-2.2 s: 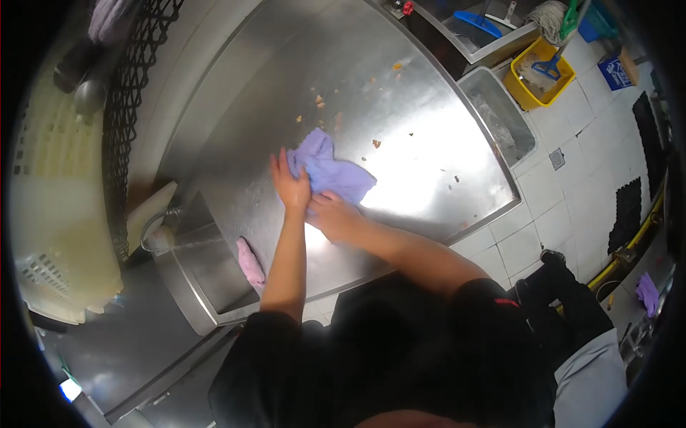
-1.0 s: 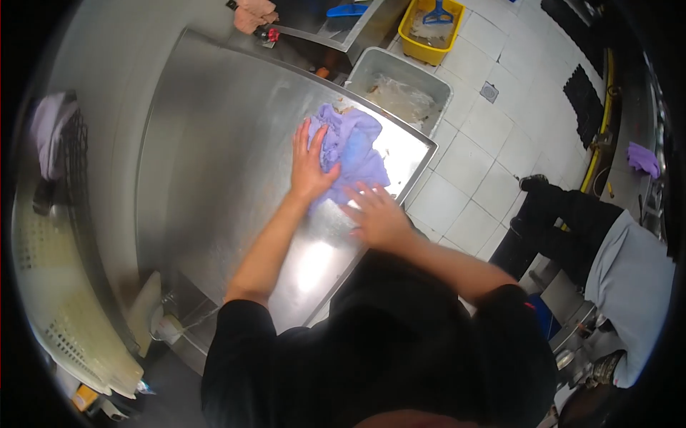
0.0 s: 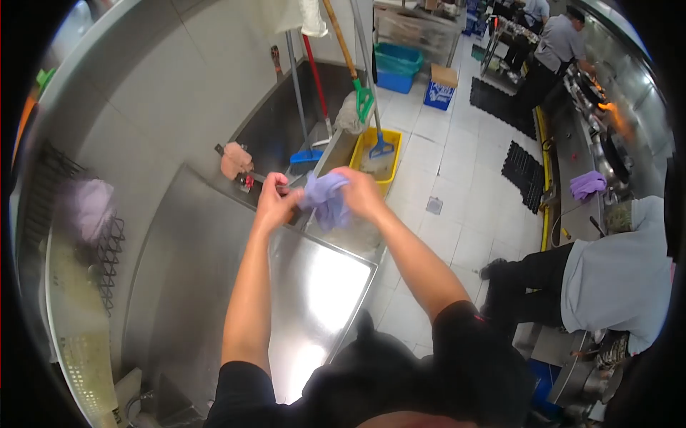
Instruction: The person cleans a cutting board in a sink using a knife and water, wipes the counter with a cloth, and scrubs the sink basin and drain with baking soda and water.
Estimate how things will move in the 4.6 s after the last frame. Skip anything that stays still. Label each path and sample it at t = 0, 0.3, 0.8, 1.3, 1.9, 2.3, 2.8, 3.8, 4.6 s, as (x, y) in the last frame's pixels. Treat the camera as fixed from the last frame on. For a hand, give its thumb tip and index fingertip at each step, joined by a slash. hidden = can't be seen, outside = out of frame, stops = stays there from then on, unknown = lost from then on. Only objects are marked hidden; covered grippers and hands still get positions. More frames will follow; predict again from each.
purple cleaning cloth: (326, 198) (248, 253) (307, 300) (285, 240) outside outside outside (161, 427) outside
left hand: (304, 199)/(289, 185) (261, 244)/(246, 225) (283, 288)/(273, 271) (247, 282)/(243, 277) outside outside outside outside/(158, 425) outside
right hand: (341, 188)/(331, 176) (283, 265)/(253, 259) (350, 314)/(346, 310) (333, 216)/(329, 199) (151, 427)/(149, 424) outside/(155, 425) outside (162, 427)/(151, 417) outside

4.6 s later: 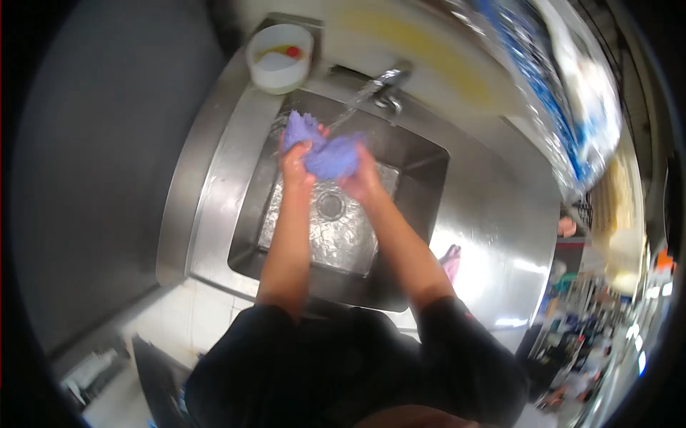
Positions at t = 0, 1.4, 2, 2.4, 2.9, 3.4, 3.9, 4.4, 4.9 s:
purple cleaning cloth: (326, 153) (378, 272) (344, 271) (326, 271) (516, 301) (553, 306) (545, 293) (563, 291) (547, 297)
left hand: (306, 145)/(307, 124) (395, 275)/(397, 275) (359, 283)/(364, 282) (353, 289)/(359, 285) (506, 301)/(505, 280) (561, 302)/(572, 295) (533, 287)/(529, 275) (514, 297)/(508, 285) (505, 291)/(509, 277)
right hand: (348, 143)/(332, 144) (355, 229)/(343, 235) (317, 274)/(314, 272) (316, 263)/(314, 259) (529, 307)/(542, 293) (552, 304)/(551, 293) (572, 289)/(568, 281) (586, 297)/(585, 292) (581, 299)/(578, 290)

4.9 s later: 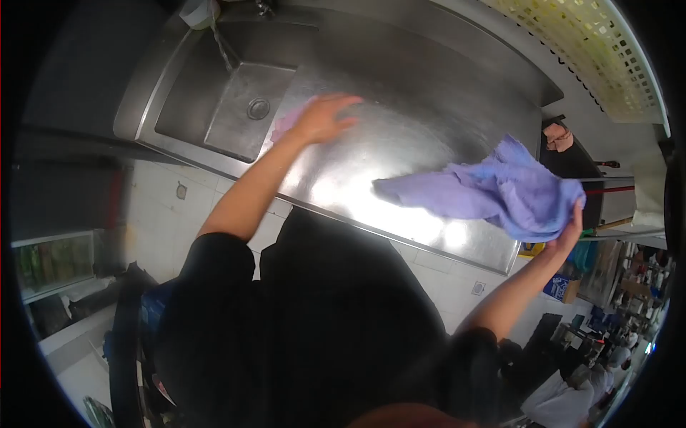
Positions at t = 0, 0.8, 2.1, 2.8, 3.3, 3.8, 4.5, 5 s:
purple cleaning cloth: (504, 193) (455, 192) (493, 174) (469, 167) (455, 128) (366, 134) (325, 146) (328, 146)
small pink rag: (287, 123) (382, 137) (322, 58) stops
left hand: (353, 124)/(359, 105) (386, 134)/(396, 124) (414, 200)/(432, 185) (382, 209)/(419, 188) (438, 32)/(440, 33) (289, 40)/(300, 33) (292, 189)/(295, 158) (291, 191)/(301, 166)
right hand: (574, 199)/(565, 186) (472, 187)/(486, 182) (574, 202)/(577, 161) (503, 189)/(502, 146) (541, 172)/(541, 164) (349, 260)/(338, 233) (362, 136)/(365, 124) (346, 145)/(359, 119)

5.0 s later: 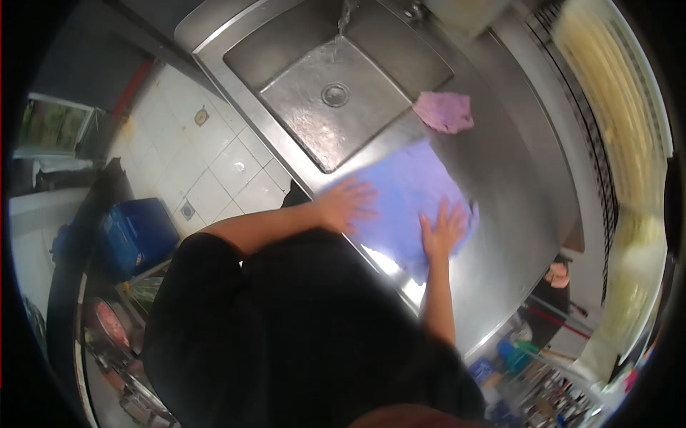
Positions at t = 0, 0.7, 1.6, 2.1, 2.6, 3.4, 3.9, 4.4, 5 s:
purple cleaning cloth: (405, 203) (421, 164) stops
left hand: (355, 231)/(377, 214) (258, 24)/(267, 6) stops
right hand: (422, 215)/(445, 198) (363, 74)/(371, 76) (335, 97)/(337, 102) (332, 98)/(335, 101) (328, 131)/(333, 137) (342, 113)/(343, 120) (378, 38)/(376, 30) (388, 99)/(394, 102) (277, 124)/(281, 130)

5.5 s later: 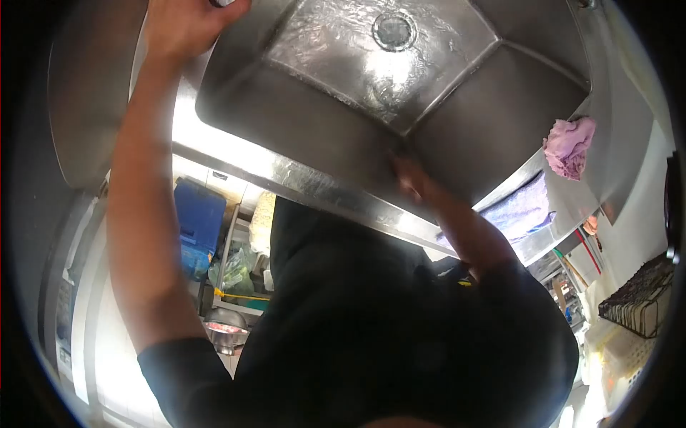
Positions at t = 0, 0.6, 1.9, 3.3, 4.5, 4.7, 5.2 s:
right hand: (389, 156)/(388, 163) (397, 139)/(400, 140) (408, 14)/outside (529, 32)/(523, 25) (401, 54)/(404, 49) (379, 41)/(375, 36) (291, 30)/(289, 26)

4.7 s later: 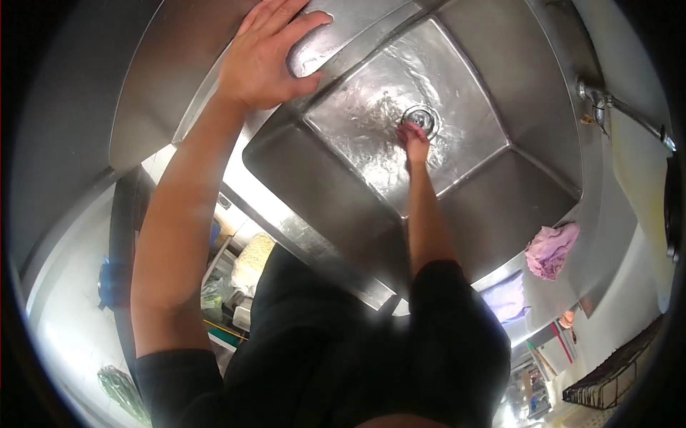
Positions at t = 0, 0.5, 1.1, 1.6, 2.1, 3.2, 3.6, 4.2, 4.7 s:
right hand: (405, 132)/(403, 126) (334, 99)/(333, 95) (412, 143)/(416, 139) (409, 128)/(411, 123) (389, 178)/(383, 190) (377, 159)/(374, 166) (409, 125)/(412, 121) unknown

